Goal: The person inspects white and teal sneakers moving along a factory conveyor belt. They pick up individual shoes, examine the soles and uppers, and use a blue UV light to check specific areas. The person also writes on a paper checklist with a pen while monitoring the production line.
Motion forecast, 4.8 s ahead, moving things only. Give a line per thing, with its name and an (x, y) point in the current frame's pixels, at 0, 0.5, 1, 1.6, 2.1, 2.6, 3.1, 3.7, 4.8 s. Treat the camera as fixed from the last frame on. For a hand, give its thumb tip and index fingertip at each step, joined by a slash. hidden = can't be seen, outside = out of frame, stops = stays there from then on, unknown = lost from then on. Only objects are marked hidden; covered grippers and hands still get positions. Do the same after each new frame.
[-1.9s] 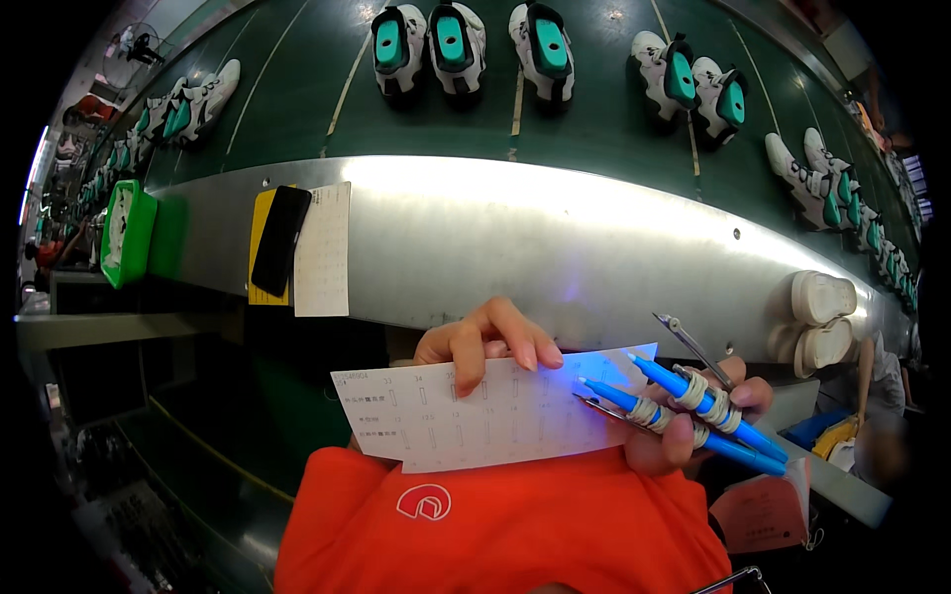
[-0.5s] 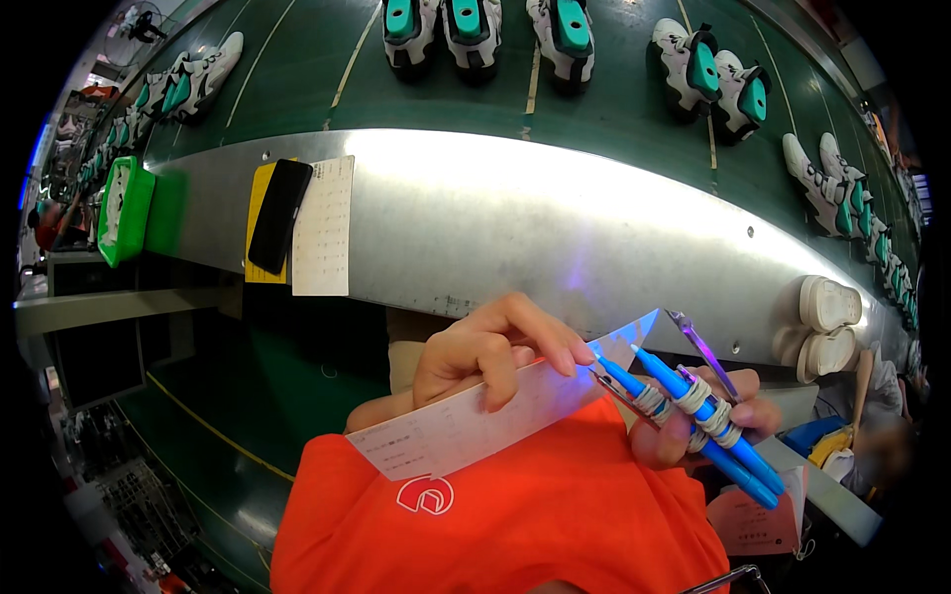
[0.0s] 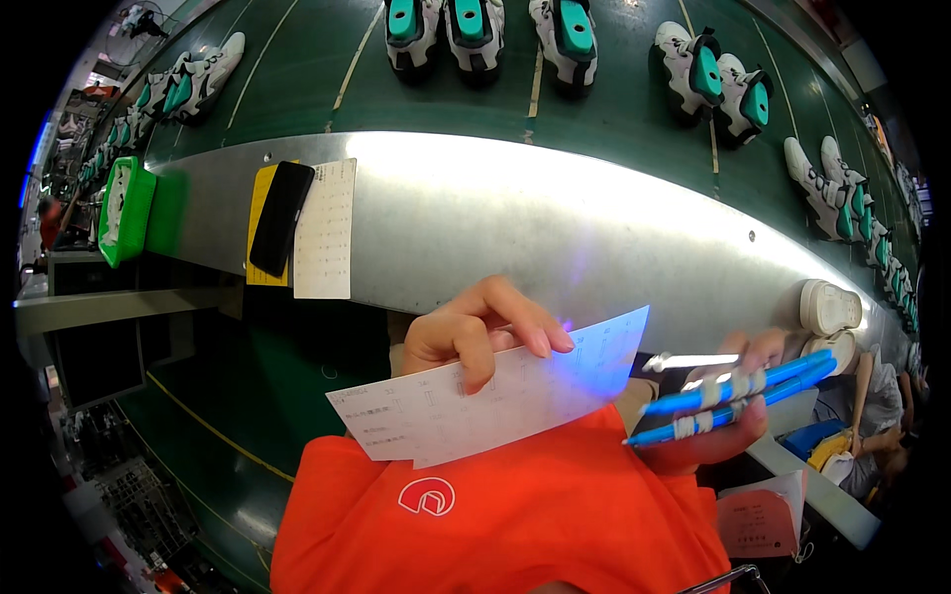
white printed measurement card: (498, 398) (487, 379) (489, 373) (475, 368) (488, 323) (502, 269) (475, 276) (467, 317) (477, 319)
bundle of blue pens and metal compasses: (721, 401) (682, 412) (677, 409) (657, 421) (677, 342) (622, 284) (598, 295) (667, 395) (651, 405)
left hand: (479, 351)/(464, 403) (438, 343)/(444, 379) (457, 319)/(448, 368) (472, 294)/(451, 356) (425, 289)/(460, 293) (464, 225)/(512, 213) (505, 307)/(509, 251) (510, 333)/(516, 306) (515, 352)/(526, 321)
right hand: (759, 402)/(750, 358) (680, 429)/(683, 400) (668, 427)/(670, 406) (631, 439)/(651, 405) (692, 327)/(684, 306) (635, 252)/(619, 248) (618, 266)/(601, 263) (683, 409)/(692, 367) (645, 438)/(672, 390)

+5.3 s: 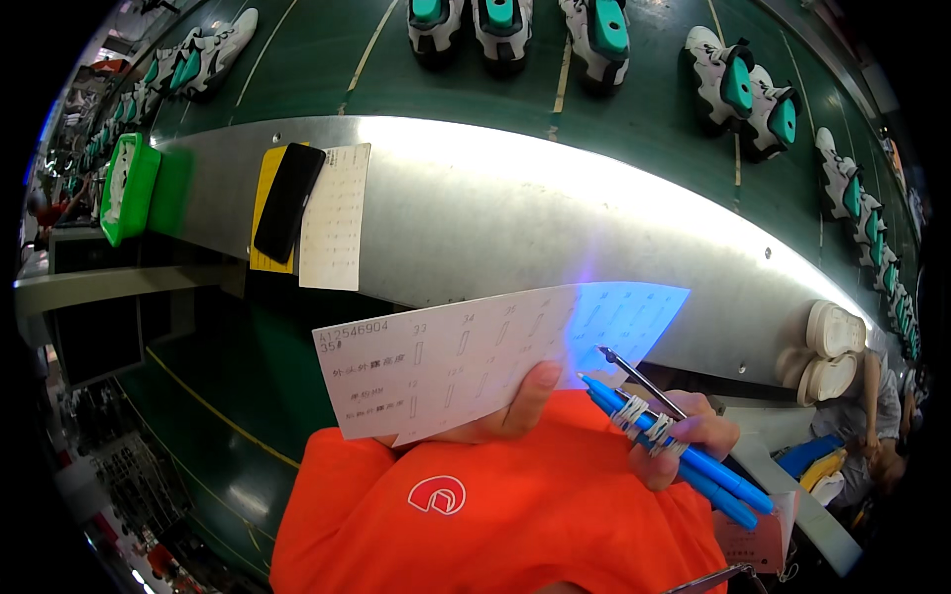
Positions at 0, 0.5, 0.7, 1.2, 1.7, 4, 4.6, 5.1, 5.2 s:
white printed measurement card: (498, 353) (499, 352) (498, 352) (502, 348) (498, 346) (511, 320) (508, 347) (510, 350) (508, 358)
bundle of blue pens and metal compasses: (661, 435) (656, 435) (656, 434) (659, 431) (660, 429) (716, 383) (705, 424) stops
left hand: (537, 364)/(550, 328) (550, 368)/(565, 331) (547, 366)/(561, 331) (547, 368)/(563, 332) (554, 370)/(572, 335) (566, 373)/(560, 375) (565, 394)/(581, 375) (557, 396)/(581, 370) (564, 400)/(588, 374)
right hand: (645, 444)/(684, 427) (638, 455)/(665, 432) (643, 445)/(679, 426) (640, 443)/(675, 422) (644, 443)/(676, 420) (762, 372)/(742, 344) (666, 433)/(732, 415) (659, 419)/(725, 425) (660, 418)/(731, 425)

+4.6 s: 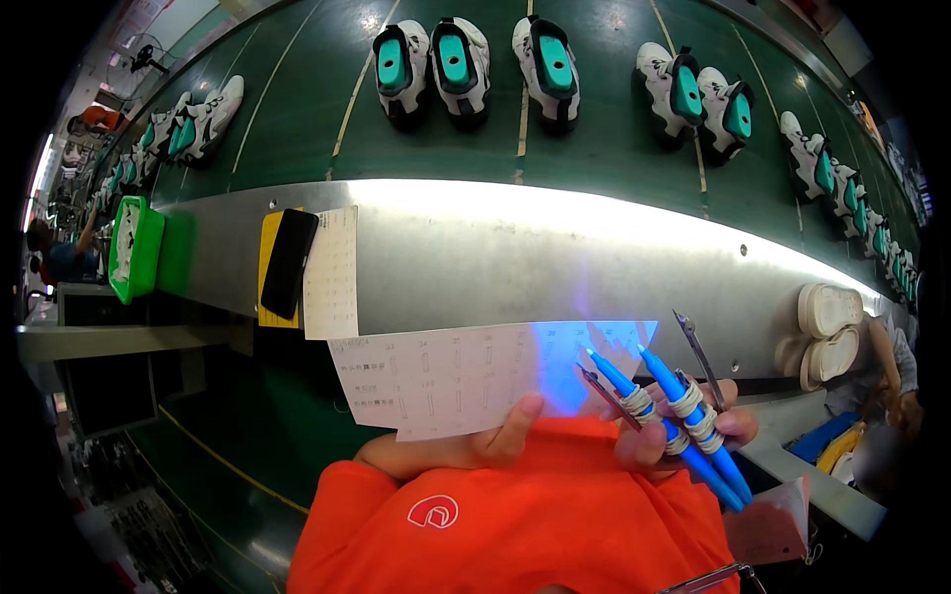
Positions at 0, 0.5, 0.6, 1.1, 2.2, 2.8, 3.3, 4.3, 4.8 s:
white printed measurement card: (493, 376) (496, 378) (496, 386) (506, 412) (301, 254) (292, 259) stops
bundle of blue pens and metal compasses: (678, 420) (673, 424) (673, 424) (681, 414) (634, 305) (600, 211) (619, 240) (590, 225) (603, 243)
white and teal sneaker: (401, 71) (401, 71) (401, 71) (401, 71) (401, 71) (401, 71) (401, 71) (389, 68) (452, 287)
left hand: (548, 411)/(563, 393) (541, 414)/(563, 389) (549, 418)/(570, 392) (580, 412)/(595, 387) (276, 263)/(265, 248) (626, 532)/outside (651, 368)/(670, 425) (409, 96)/(361, 77) (466, 363)/(402, 310)
right hand: (639, 433)/(705, 408) (631, 421)/(699, 418) (630, 420)/(704, 417) (649, 425)/(710, 407) (640, 292)/(642, 278) (594, 210)/(576, 229) (604, 206)/(594, 225) (589, 197)/(580, 209) (601, 212)/(589, 229)

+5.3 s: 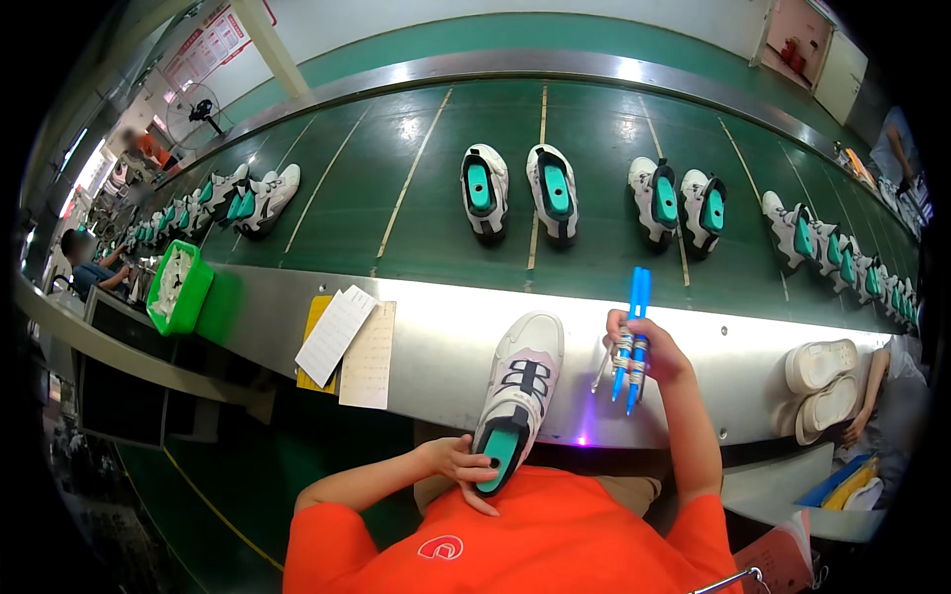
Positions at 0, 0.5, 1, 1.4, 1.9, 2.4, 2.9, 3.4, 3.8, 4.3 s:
bundle of blue pens and metal compasses: (630, 349) (687, 443) (682, 486) (668, 480) (668, 480) (668, 479) (669, 482) (650, 469) (694, 436) (714, 366)
white and teal sneaker: (516, 404) (524, 409) (532, 405) (533, 406) (526, 404) (513, 404) (511, 404) (511, 387) (505, 380) (499, 378)
left hand: (496, 470)/(496, 513) (521, 477)/(541, 496) (558, 478)/(550, 420) (563, 479)/(557, 418) (569, 474)/(534, 393) (568, 481)/(536, 392) (566, 483)/(537, 388) (569, 449)/(527, 332) (562, 445)/(516, 315) (556, 454)/(507, 316)
right hand: (632, 320)/(618, 338) (718, 417)/(696, 422) (711, 487)/(697, 468) (695, 483)/(684, 458) (695, 483)/(685, 457) (695, 493)/(684, 457) (693, 500)/(677, 468) (628, 501)/(638, 468) (741, 454)/(713, 418) (746, 336)/(728, 334)

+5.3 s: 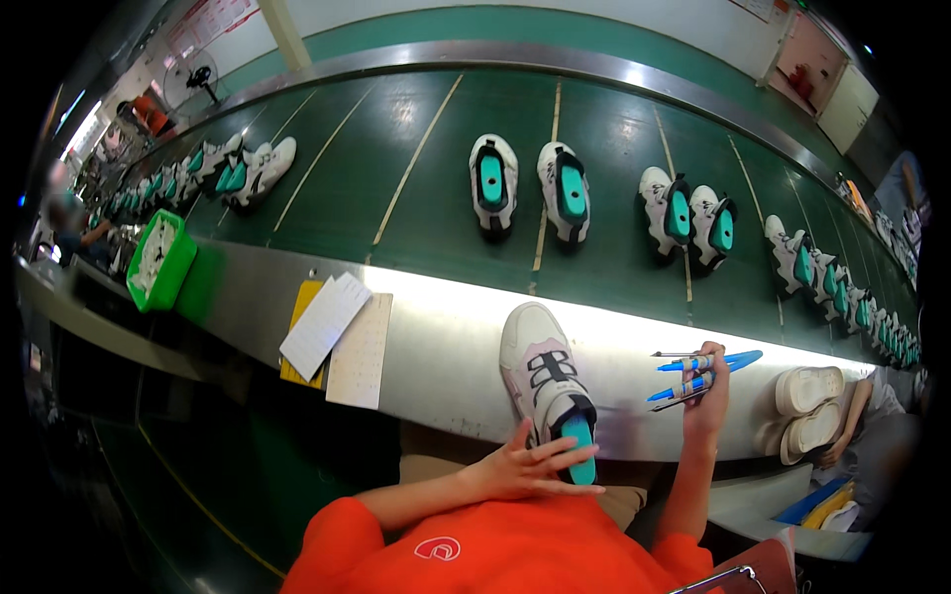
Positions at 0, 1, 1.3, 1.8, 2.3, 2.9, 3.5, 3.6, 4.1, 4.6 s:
bundle of blue pens and metal compasses: (697, 376) (652, 401) (651, 400) (648, 396) (652, 392) (654, 382) (589, 340) stops
white and teal sneaker: (548, 386) (434, 222) (460, 151) (462, 155) (454, 178) (445, 210) stops
left hand: (571, 482)/(602, 478) (428, 245)/(410, 213) (462, 186)/(444, 159) (452, 172)/(431, 154) (451, 202)/(424, 155) (608, 461)/(604, 465) (524, 270)/(504, 272) (507, 250)/(497, 246) (493, 242)/(489, 241) (368, 321)/(360, 299)
right hand: (722, 352)/(706, 354) (672, 382)/(659, 386) (671, 381)/(658, 384) (667, 377)/(654, 379) (670, 374)/(657, 377) (677, 356)/(664, 359) (590, 318)/(580, 329) (581, 318)/(575, 331) (587, 315)/(581, 327) (589, 310)/(584, 322)

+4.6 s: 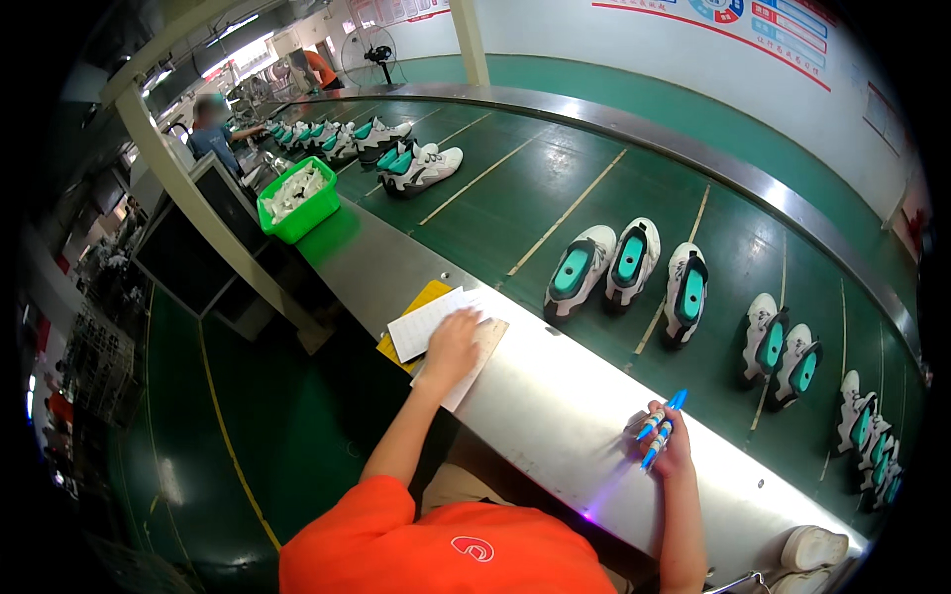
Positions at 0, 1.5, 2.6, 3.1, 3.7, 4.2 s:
white printed measurement card: (432, 322) (473, 451) (481, 444) (486, 439) (489, 441) (489, 448)
bundle of blue pens and metal compasses: (658, 428) (599, 542) (585, 542) (577, 537) (580, 536) (661, 506)
left hand: (476, 338)/(478, 316) (471, 403)/(465, 433) (485, 394)/(478, 427) (504, 394)/(491, 423) (490, 394)/(493, 423) (482, 399)/(483, 427)
right hand: (665, 403)/(656, 412) (616, 548)/(621, 527) (580, 555)/(593, 529) (565, 553)/(583, 529) (561, 560)/(588, 532) (703, 499)/(689, 488)

